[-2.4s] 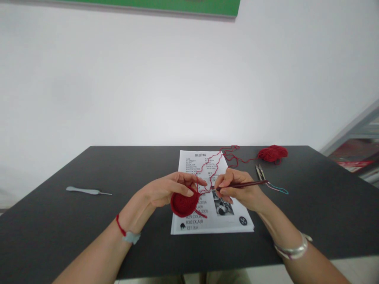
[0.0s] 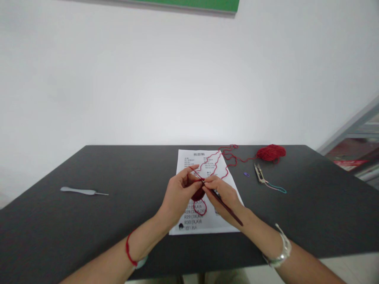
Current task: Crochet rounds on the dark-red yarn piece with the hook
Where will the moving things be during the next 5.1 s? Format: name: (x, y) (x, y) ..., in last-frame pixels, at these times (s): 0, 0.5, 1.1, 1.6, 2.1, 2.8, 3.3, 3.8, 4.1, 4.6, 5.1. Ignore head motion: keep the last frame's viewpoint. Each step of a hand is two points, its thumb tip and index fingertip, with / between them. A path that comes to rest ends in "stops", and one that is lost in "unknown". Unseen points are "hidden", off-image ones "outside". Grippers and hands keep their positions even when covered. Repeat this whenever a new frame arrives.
dark-red round crochet piece: (198, 192) (197, 188) (193, 185) (194, 184) (200, 193) (189, 192) (181, 201) (197, 192) (196, 191) (197, 189) (198, 195)
crochet hook with dark-red handle: (220, 200) (215, 206) (227, 200) (233, 186) (218, 206) (236, 183) (236, 187) (232, 181) (237, 185) (233, 199) (215, 211)
left hand: (205, 183)/(201, 168) (201, 179)/(198, 164) (192, 178)/(199, 171) (195, 179)/(197, 180) (207, 183)/(203, 165) (198, 183)/(201, 167) (191, 195)/(201, 181) (205, 185)/(205, 170) (201, 182)/(202, 167) (201, 180)/(198, 166) (205, 184)/(203, 170)
right hand: (206, 189)/(203, 192) (204, 193)/(201, 201) (208, 189)/(210, 191) (212, 182)/(219, 185) (205, 191)/(205, 194) (214, 182)/(221, 182) (216, 191)/(222, 189) (216, 178)/(221, 182) (217, 181)/(225, 184) (212, 187)/(215, 191) (207, 193)/(202, 199)

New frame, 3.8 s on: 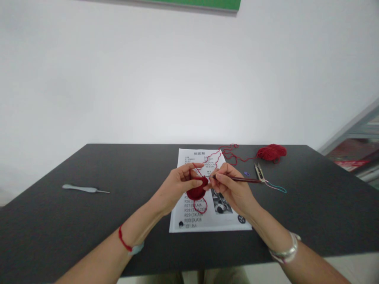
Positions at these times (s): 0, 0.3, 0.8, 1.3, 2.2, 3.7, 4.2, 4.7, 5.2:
crochet hook with dark-red handle: (232, 178) (237, 182) (233, 196) (215, 208) (219, 207) (236, 181) (235, 191) (230, 196) (218, 210)
left hand: (205, 182)/(205, 167) (201, 179)/(202, 164) (201, 177)/(198, 164) (204, 181)/(203, 167) (208, 180)/(205, 165) (204, 180)/(204, 165) (203, 176)/(199, 164) (200, 177)/(201, 175) (203, 177)/(200, 162)
right hand: (216, 175)/(221, 179) (217, 178)/(225, 181) (212, 185)/(214, 188) (207, 190)/(202, 196) (206, 191)/(203, 194) (218, 177)/(224, 181) (214, 181)/(219, 186) (210, 184)/(211, 187) (207, 192)/(204, 199)

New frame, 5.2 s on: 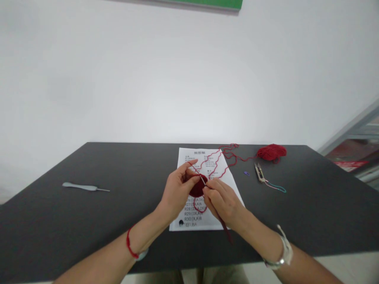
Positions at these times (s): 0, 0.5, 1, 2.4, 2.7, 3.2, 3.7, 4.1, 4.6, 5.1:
crochet hook with dark-red handle: (217, 211) (235, 181) (222, 205) (231, 179) (235, 181) (234, 194) (216, 206) (229, 200) (228, 182) (233, 190)
left hand: (202, 177)/(200, 162) (197, 178)/(199, 178) (208, 181)/(205, 166) (204, 180)/(203, 167) (203, 180)/(202, 166) (201, 178)/(199, 165) (206, 183)/(206, 172) (194, 177)/(199, 166) (202, 179)/(202, 165) (201, 180)/(201, 165)
right hand: (206, 192)/(202, 199) (214, 177)/(220, 182) (207, 191)/(206, 192) (217, 174)/(220, 178) (217, 178)/(224, 182) (210, 183)/(215, 187) (206, 192)/(199, 196) (210, 186)/(210, 189) (210, 178)/(215, 181) (211, 184)/(215, 185)

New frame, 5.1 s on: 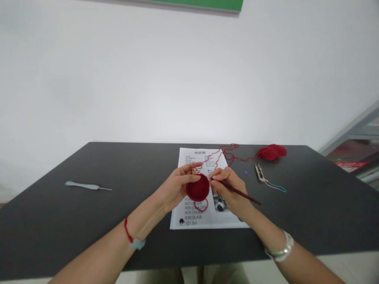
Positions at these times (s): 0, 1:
crochet hook with dark-red handle: (233, 189) (229, 178)
right hand: (212, 183)/(216, 184) (216, 174)/(219, 177)

